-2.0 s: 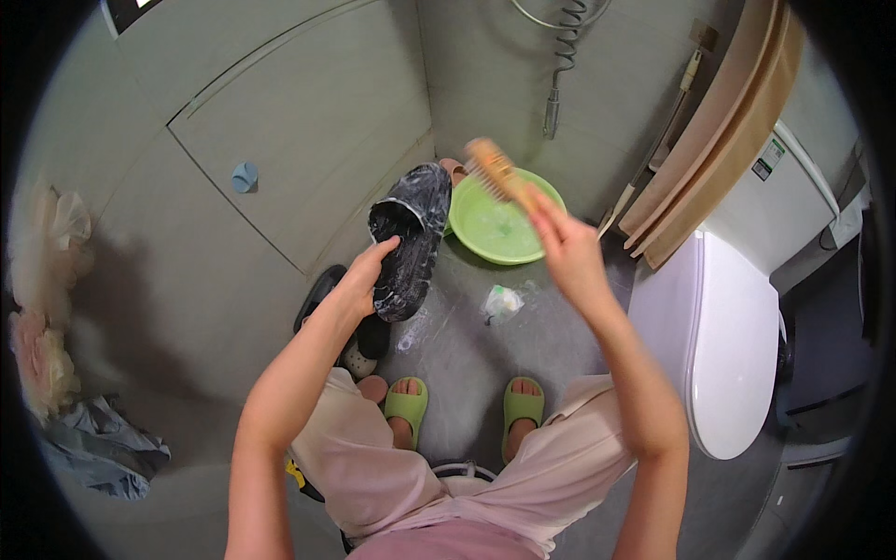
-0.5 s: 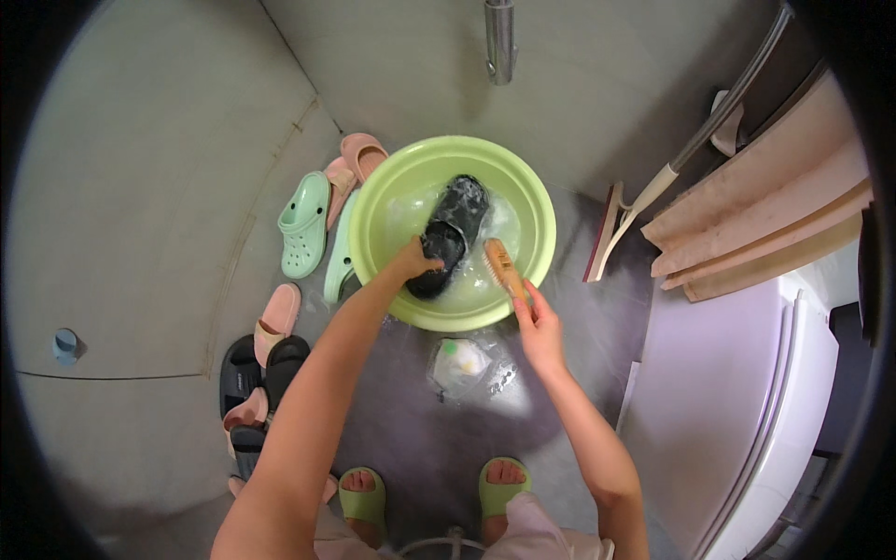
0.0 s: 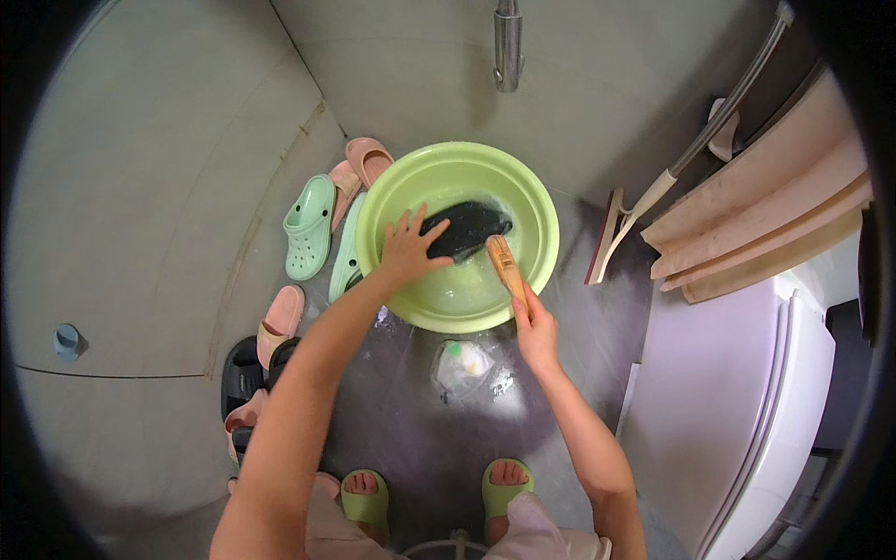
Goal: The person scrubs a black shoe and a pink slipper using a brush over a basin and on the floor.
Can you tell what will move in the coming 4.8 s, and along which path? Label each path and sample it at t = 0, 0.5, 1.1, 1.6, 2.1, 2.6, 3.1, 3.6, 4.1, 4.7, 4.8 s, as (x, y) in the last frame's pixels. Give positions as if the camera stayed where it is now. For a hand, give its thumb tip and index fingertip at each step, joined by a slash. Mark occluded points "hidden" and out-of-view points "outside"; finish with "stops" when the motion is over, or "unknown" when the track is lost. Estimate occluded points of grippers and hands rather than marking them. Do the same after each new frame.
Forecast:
wooden scrub brush: (507, 267) (506, 266) (518, 261) (523, 258) (531, 255) (527, 255) (521, 255) (554, 264) (546, 279) (552, 283) (552, 285)
black slipper: (463, 228) (475, 227) (434, 175) (406, 185) (329, 197) (333, 217) stops
pink slipper with patterned strap: (280, 323) (280, 323) (280, 323) (280, 323) (280, 323) (282, 321) (275, 261) (456, 252) (455, 245) (477, 247) (479, 253)
left hand: (446, 268)/(452, 224) (445, 275)/(453, 226) (422, 244)/(407, 192) (402, 228)/(401, 220) (323, 213)/(323, 208) (301, 328)/(298, 329) (309, 266)/(303, 257) (462, 241)/(455, 240) (478, 252)/(458, 242) (476, 232)/(479, 238) (482, 241)/(484, 250)
right hand: (515, 300)/(523, 281) (510, 303)/(521, 281) (525, 291)/(535, 273) (529, 285)/(539, 268) (536, 284)/(547, 268) (533, 285)/(544, 267) (524, 286)/(537, 270) (559, 301)/(558, 291) (554, 317)/(551, 308) (560, 321)/(556, 312) (561, 322)/(558, 312)

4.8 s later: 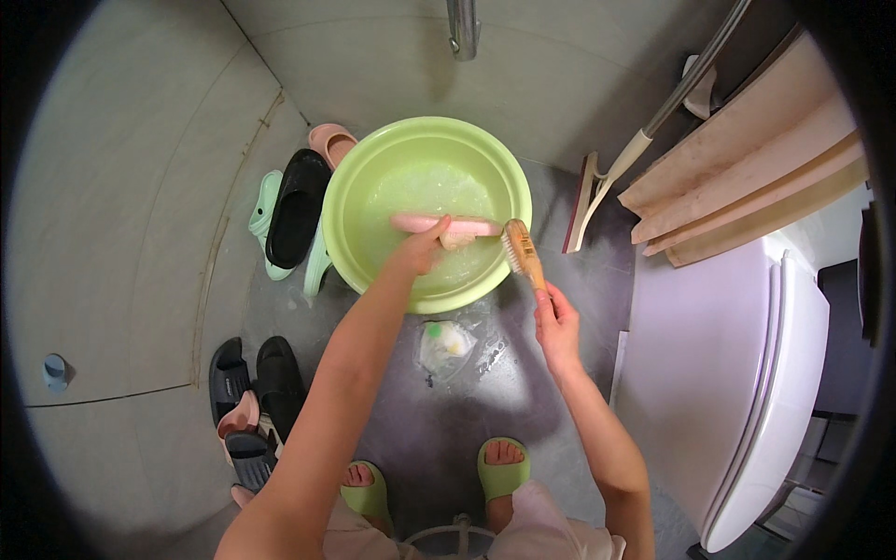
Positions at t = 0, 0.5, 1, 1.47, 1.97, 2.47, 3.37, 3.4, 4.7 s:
wooden scrub brush: (525, 253) (515, 285) (480, 351) (489, 336) (484, 326) (477, 329) (407, 367) (406, 364) (400, 361)
pink slipper with patterned strap: (447, 227) (424, 201) (378, 356) (382, 375) (378, 381) (378, 381) (385, 373) (384, 372) (372, 397)
left hand: (449, 214)/(453, 223) (418, 193)/(429, 196) (377, 348)/(386, 339) (375, 377)/(371, 371) (440, 383)/(445, 350) (439, 384)/(447, 354) (376, 369)/(389, 362) (375, 369)/(389, 362) (307, 399)/(301, 381)
right hand: (537, 291)/(534, 281) (519, 334)/(525, 317) (492, 395)/(494, 378) (498, 371)/(505, 354) (486, 364)/(489, 334) (488, 364)/(485, 336) (424, 401)/(412, 375) (426, 398)/(415, 371) (424, 387)/(407, 362)

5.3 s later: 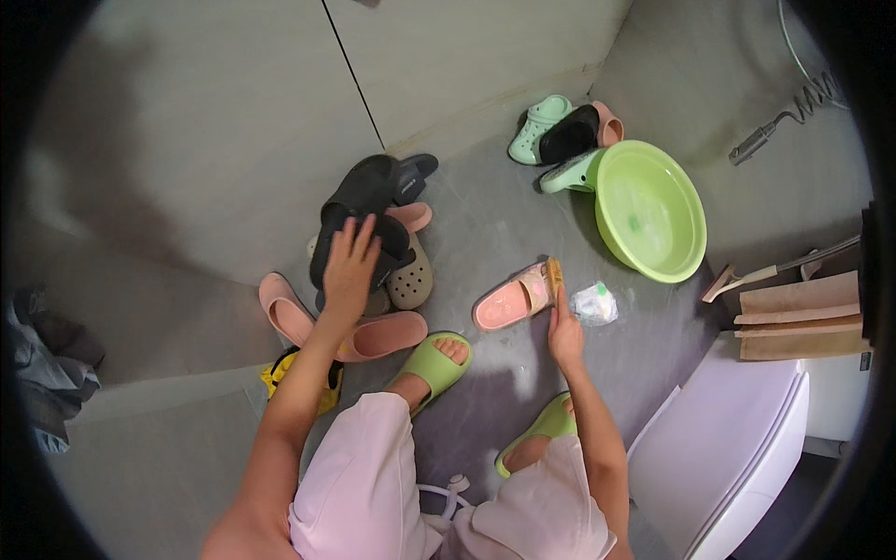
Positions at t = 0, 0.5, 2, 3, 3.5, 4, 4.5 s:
wooden scrub brush: (556, 279) (535, 287) (556, 298) (558, 283) (544, 296) (617, 308) (536, 323)
pink slipper with patterned strap: (515, 297) (523, 291) (527, 293) (529, 294) (530, 288) (533, 301) (534, 303)
black slipper: (357, 200) (339, 221) stops
left hand: (368, 260)/(376, 239) (521, 324)/(530, 312) (498, 327)/(522, 312) (523, 325)/(527, 296) (525, 316)/(523, 292) (521, 346)/(531, 322) (521, 301)/(541, 282)
right hand: (553, 312)/(565, 285) (548, 319)/(549, 295) (550, 334)/(563, 307) (558, 326)/(567, 299) (548, 341)/(555, 313) (608, 332)/(621, 317) (546, 364)/(551, 336)

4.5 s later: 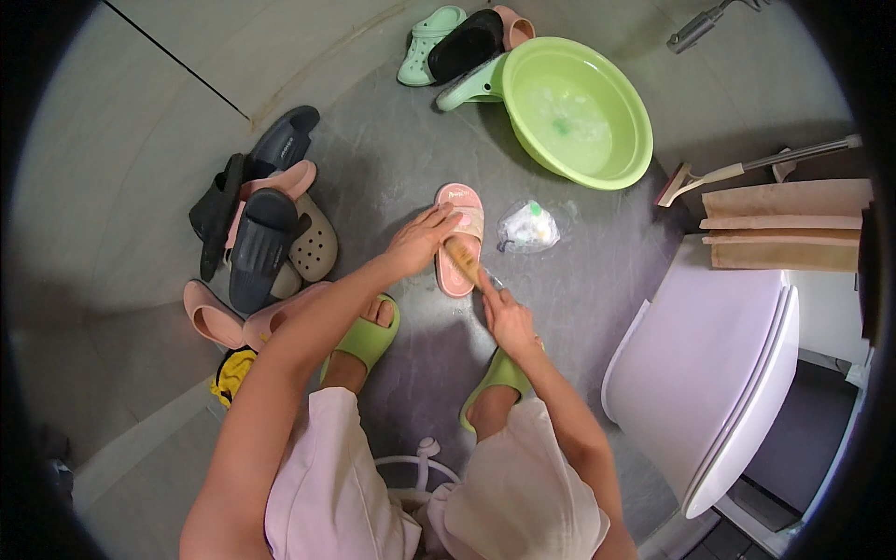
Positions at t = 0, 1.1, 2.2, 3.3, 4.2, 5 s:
wooden scrub brush: (465, 260) (475, 219) (482, 236) (474, 234) (470, 238) (474, 227)
pink slipper with patterned strap: (458, 238) (452, 245) (434, 245) stops
left hand: (441, 240)/(460, 214) (438, 248)/(442, 216) (426, 274)/(423, 222) stops
right hand: (486, 302)/(485, 271) (487, 254)/(489, 228) (487, 274)/(496, 244) (478, 276)/(485, 245) (469, 281)/(481, 249) (478, 268)/(487, 239)

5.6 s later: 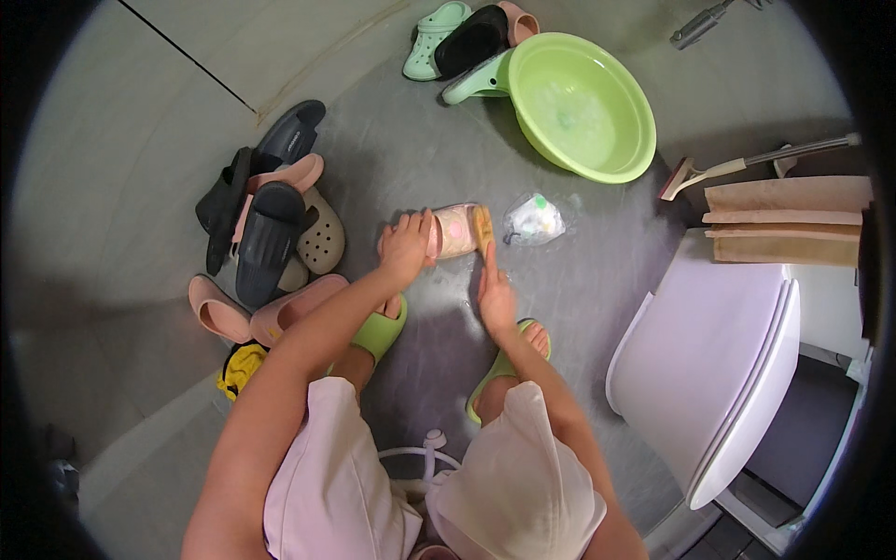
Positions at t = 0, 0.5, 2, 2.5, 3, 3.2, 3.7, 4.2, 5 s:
wooden scrub brush: (484, 232) (481, 214) (487, 257) (480, 271) (479, 258) (469, 257) (467, 253) (472, 261) (456, 265)
pink slipper with patterned strap: (442, 232) (440, 232) (459, 245) (456, 265) (454, 255) (450, 256) (448, 251) stops
left hand: (430, 264)/(427, 212) (429, 264)/(428, 211) (435, 245)/(424, 207) (446, 243)/(466, 227) (431, 271)/(450, 231) (429, 271)/(448, 233) (429, 267)/(445, 226) (428, 268)/(444, 225) (423, 268)/(436, 223)
right hand: (482, 273)/(494, 244) (486, 257)/(492, 226) (499, 295)/(511, 271) (512, 297)/(518, 285) (508, 275)/(515, 272) (490, 272)/(497, 265) (488, 266)/(495, 256) (498, 268)/(500, 276) (473, 270)/(478, 276)

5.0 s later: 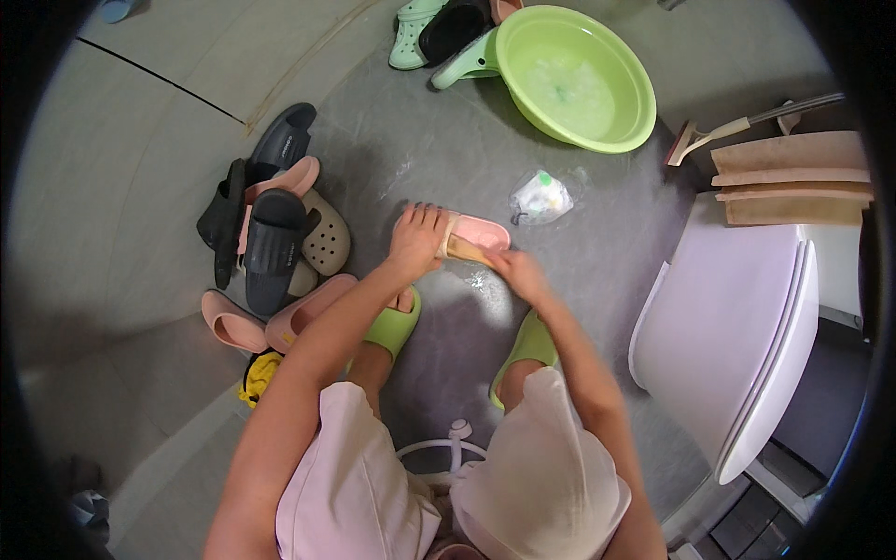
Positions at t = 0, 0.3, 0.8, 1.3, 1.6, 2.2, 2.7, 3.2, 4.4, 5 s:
wooden scrub brush: (469, 251) (479, 251) (494, 234) (466, 243) (471, 238) (478, 241) (476, 225) (498, 246) (486, 253) (469, 253)
left hand: (436, 257)/(444, 211) (441, 257)/(449, 210) (447, 259)/(437, 208) (438, 264)/(429, 206) (439, 263)/(431, 207) (440, 256)/(442, 209) (447, 211)/(465, 193) (449, 253)/(466, 217) (441, 258)/(462, 219) (438, 260)/(457, 216)
right hand: (487, 255)/(492, 260) (507, 257)/(509, 261) (513, 262)/(527, 270) (479, 272)/(498, 274) (491, 264)/(509, 270) (491, 271)/(508, 273) (488, 236)/(498, 237) (521, 263)/(531, 262) (506, 260)/(515, 276) (476, 257)/(483, 265)

